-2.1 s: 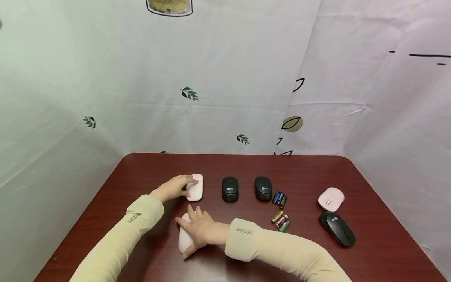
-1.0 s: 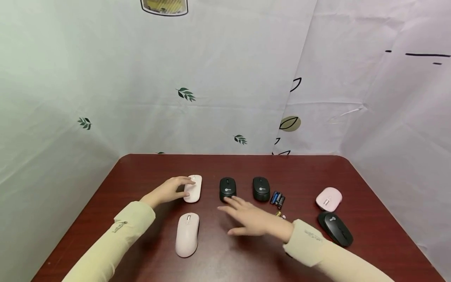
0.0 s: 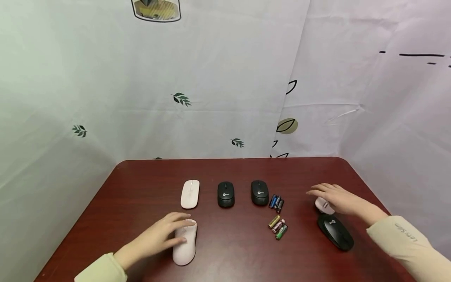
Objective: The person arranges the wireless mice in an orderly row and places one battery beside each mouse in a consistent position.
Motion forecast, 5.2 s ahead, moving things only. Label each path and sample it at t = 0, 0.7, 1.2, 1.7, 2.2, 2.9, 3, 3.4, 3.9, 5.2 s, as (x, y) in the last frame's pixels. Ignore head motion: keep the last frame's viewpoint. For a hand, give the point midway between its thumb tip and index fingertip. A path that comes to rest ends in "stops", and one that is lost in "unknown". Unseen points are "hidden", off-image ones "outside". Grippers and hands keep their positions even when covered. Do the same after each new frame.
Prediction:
pink wireless mouse: (327, 203) (328, 203) (328, 202) (321, 189) (312, 179) (285, 199) (280, 203) (253, 220) (232, 233) (227, 237)
left hand: (186, 234) (186, 252) stops
right hand: (318, 199) (324, 204) (326, 200) (317, 192) (305, 182) (273, 191) (268, 194) (240, 212) (218, 227) (213, 229)

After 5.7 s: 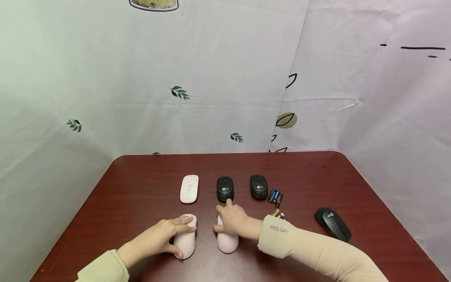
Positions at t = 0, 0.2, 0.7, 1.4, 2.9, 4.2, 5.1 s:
black wireless mouse: (333, 224) (333, 224) (333, 224) hidden (334, 227) (306, 216) (276, 216)
left hand: (185, 248) (184, 249) (184, 248) (185, 248) (226, 240) stops
right hand: (212, 223) (212, 224) (214, 215) (259, 183) (321, 223) (302, 217) (269, 212)

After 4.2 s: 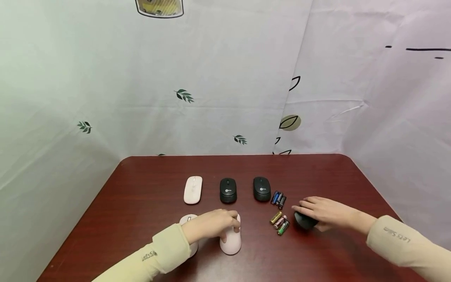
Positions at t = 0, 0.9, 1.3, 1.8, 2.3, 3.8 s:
black wireless mouse: (308, 218) (277, 217) (270, 215) (259, 222) (260, 224) (266, 225)
right hand: (305, 219) (271, 213) (260, 208) (247, 212) (248, 215) (260, 212)

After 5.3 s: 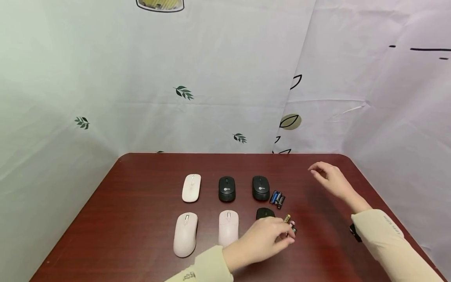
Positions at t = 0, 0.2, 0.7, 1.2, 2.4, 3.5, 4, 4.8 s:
green battery: hidden hidden hidden hidden hidden hidden (222, 208) (177, 188)
left hand: (292, 242) (296, 241) (300, 247) (302, 244) unknown
right hand: (309, 173) (312, 171) (319, 168) (314, 170) (304, 174) (267, 178) (241, 185) (196, 200)

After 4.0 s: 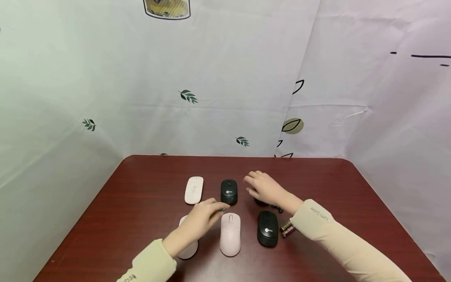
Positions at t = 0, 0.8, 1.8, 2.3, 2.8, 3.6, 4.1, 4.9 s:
green battery: (224, 210) (180, 190) (184, 184) hidden hidden (185, 186) stops
left hand: (223, 212) (177, 190) (180, 184) (180, 186) (180, 187) (177, 186) (179, 185) (237, 201)
right hand: (243, 188) (199, 202) (190, 197) (189, 198) (190, 200) (186, 186) (209, 183) (275, 172)

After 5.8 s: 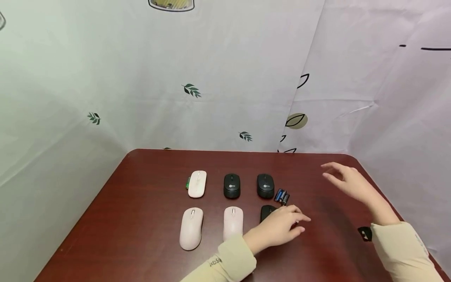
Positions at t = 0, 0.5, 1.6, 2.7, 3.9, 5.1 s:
gold battery: hidden hidden hidden hidden (280, 204) (222, 181)
pink battery: hidden hidden (305, 228) (302, 250) stops
left hand: (307, 228) (310, 235) (301, 233) (298, 232) (279, 213) (222, 183)
right hand: (322, 172) (320, 178) (317, 183) (315, 189) (285, 188) (241, 184)

